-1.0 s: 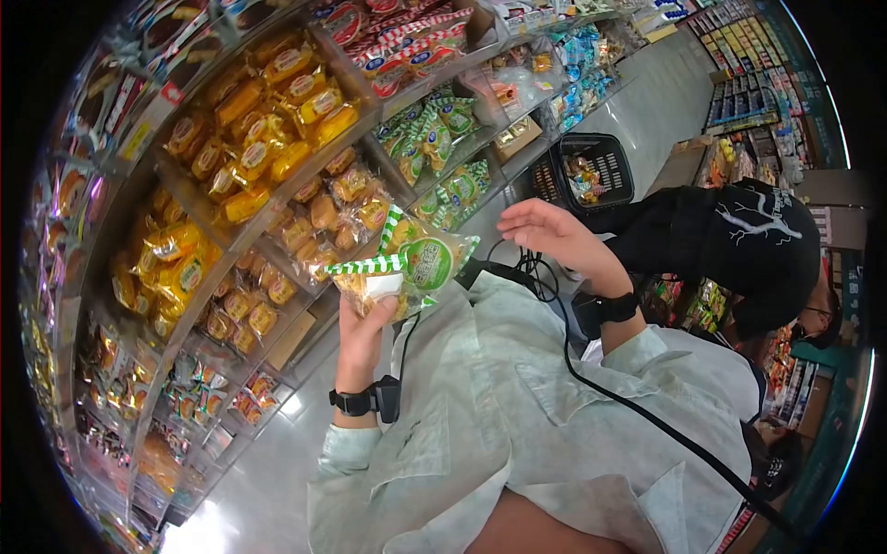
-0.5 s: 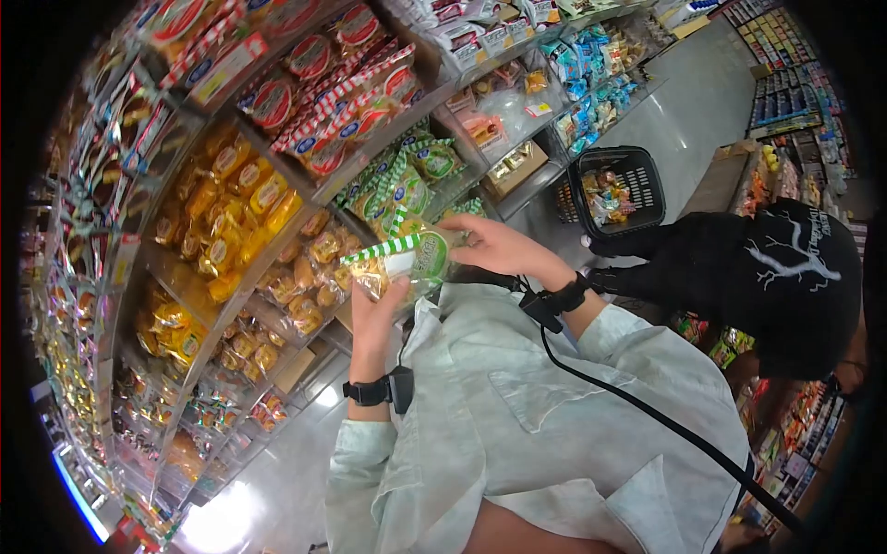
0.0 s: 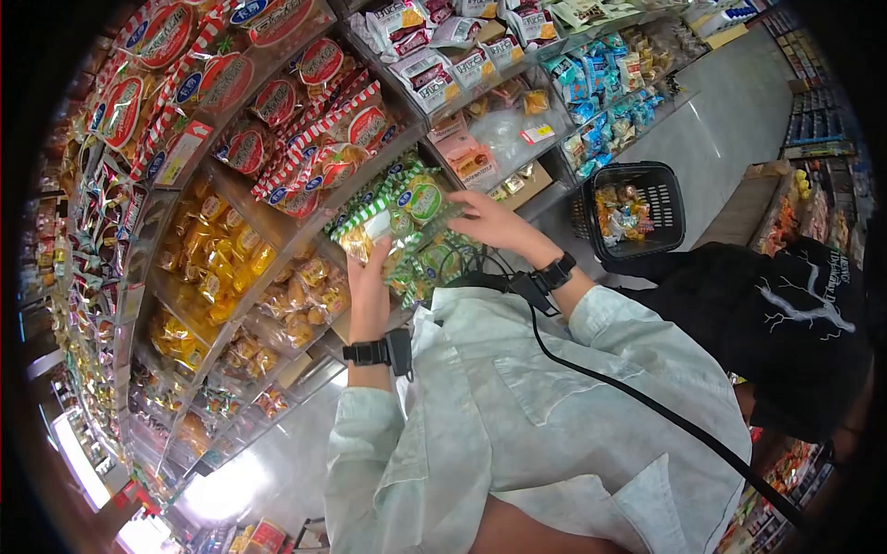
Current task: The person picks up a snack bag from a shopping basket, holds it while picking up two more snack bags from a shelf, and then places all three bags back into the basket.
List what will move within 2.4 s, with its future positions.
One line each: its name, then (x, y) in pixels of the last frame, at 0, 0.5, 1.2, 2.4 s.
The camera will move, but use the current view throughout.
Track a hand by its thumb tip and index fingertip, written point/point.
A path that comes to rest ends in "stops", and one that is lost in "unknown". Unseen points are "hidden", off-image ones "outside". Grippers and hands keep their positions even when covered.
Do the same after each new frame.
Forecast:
green-striped snack bag with white barcode label: (363, 233) (382, 277) (339, 323) (415, 248)
left hand: (384, 241)/(373, 226) (386, 289)/(377, 266) (336, 337)/(338, 315) (423, 270)/(407, 260)
right hand: (452, 224)/(449, 197) (430, 273)/(418, 253) (375, 333)/(376, 324) (440, 255)/(438, 234)

